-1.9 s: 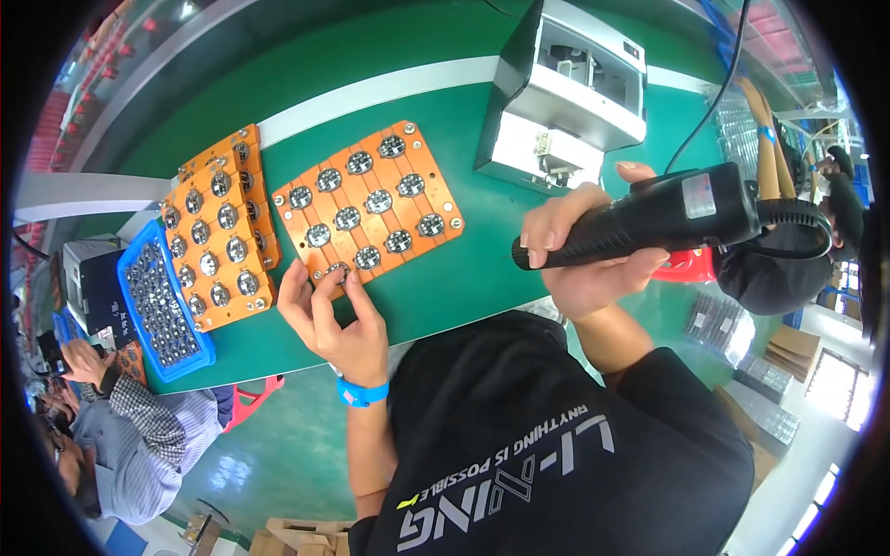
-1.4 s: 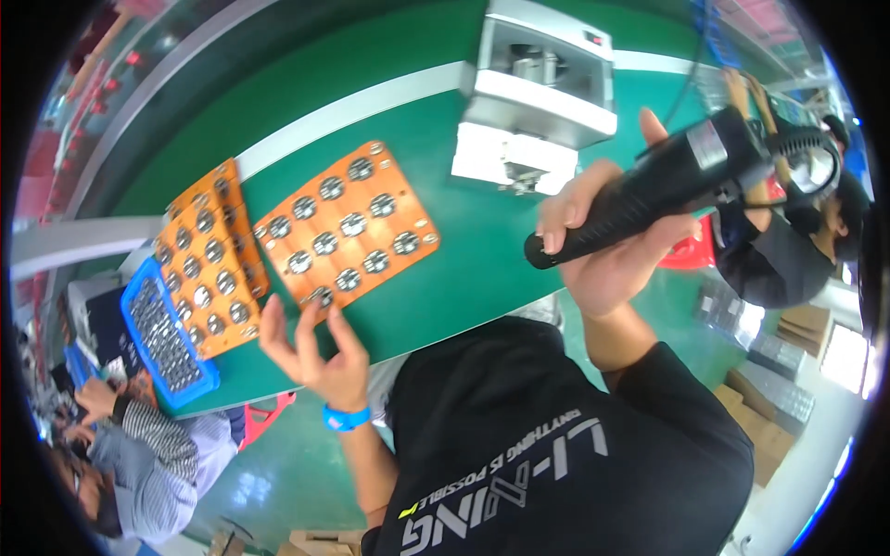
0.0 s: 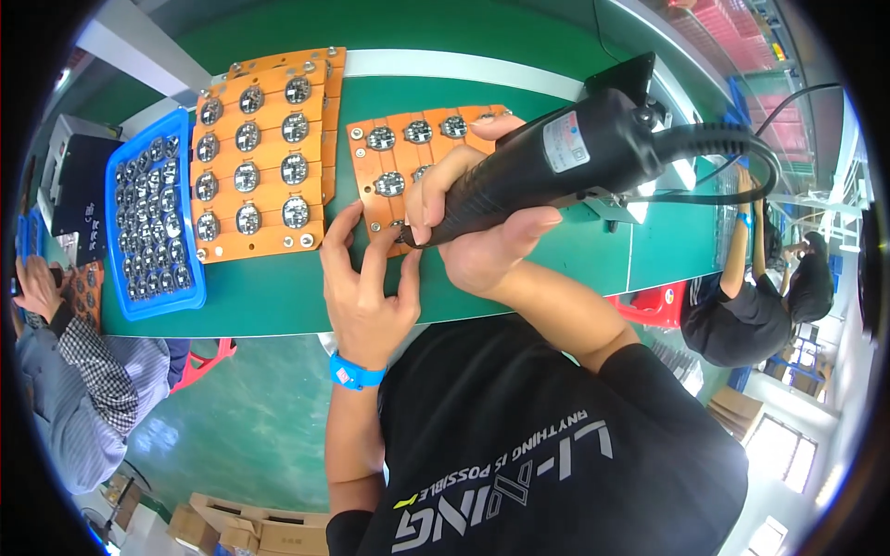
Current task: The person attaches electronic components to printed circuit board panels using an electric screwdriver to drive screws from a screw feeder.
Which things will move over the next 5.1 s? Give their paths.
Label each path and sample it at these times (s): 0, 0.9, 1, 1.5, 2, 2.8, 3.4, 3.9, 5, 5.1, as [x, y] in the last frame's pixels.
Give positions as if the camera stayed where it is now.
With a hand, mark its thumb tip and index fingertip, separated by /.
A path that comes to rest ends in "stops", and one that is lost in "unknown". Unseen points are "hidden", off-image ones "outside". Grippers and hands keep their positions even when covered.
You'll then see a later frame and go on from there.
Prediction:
black electric screwdriver: [535, 170] [695, 187] [741, 203] [730, 185] [569, 182] [518, 154] [477, 115] [756, 212] [663, 189] [665, 190]
left hand: [408, 254]/[394, 232] [397, 255]/[394, 235] [399, 255]/[398, 236] [401, 254]/[398, 239] [411, 253]/[406, 235] [410, 253]/[407, 234] [412, 251]/[409, 231] [450, 257]/[444, 190] [508, 260]/[513, 201] [511, 255]/[512, 200]
right hand: [579, 233]/[472, 115] [699, 223]/[642, 107] [761, 235]/[713, 134] [760, 215]/[719, 145] [587, 255]/[510, 122] [497, 225]/[450, 125] [461, 179]/[456, 92] [769, 247]/[738, 161] [675, 226]/[639, 143] [678, 229]/[642, 145]

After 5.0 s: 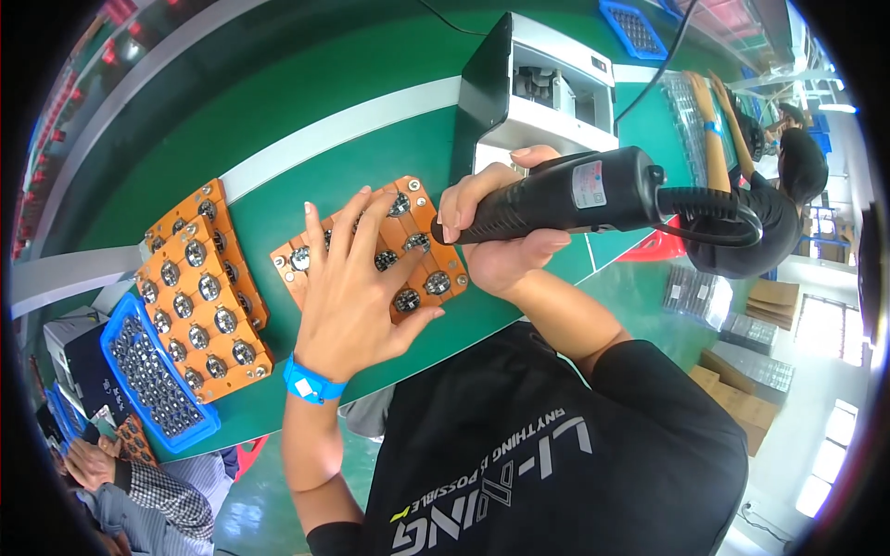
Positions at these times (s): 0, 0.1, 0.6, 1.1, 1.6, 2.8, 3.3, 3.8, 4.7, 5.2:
black electric screwdriver: [556, 199] [559, 200] [522, 173] [628, 198] [695, 197] [541, 189] [509, 165] [583, 172] [558, 192] [531, 193]
left hand: [433, 315]/[416, 256] [434, 309]/[416, 255] [431, 293]/[418, 257] [422, 295]/[417, 261] [412, 284]/[414, 259] unknown
right hand: [575, 251]/[517, 145] [580, 254]/[521, 147] [517, 232]/[473, 146] [666, 248]/[591, 130] [730, 252]/[673, 132] [559, 245]/[495, 138] [497, 229]/[454, 138] [618, 247]/[554, 94] [582, 257]/[506, 136] [539, 257]/[473, 151]

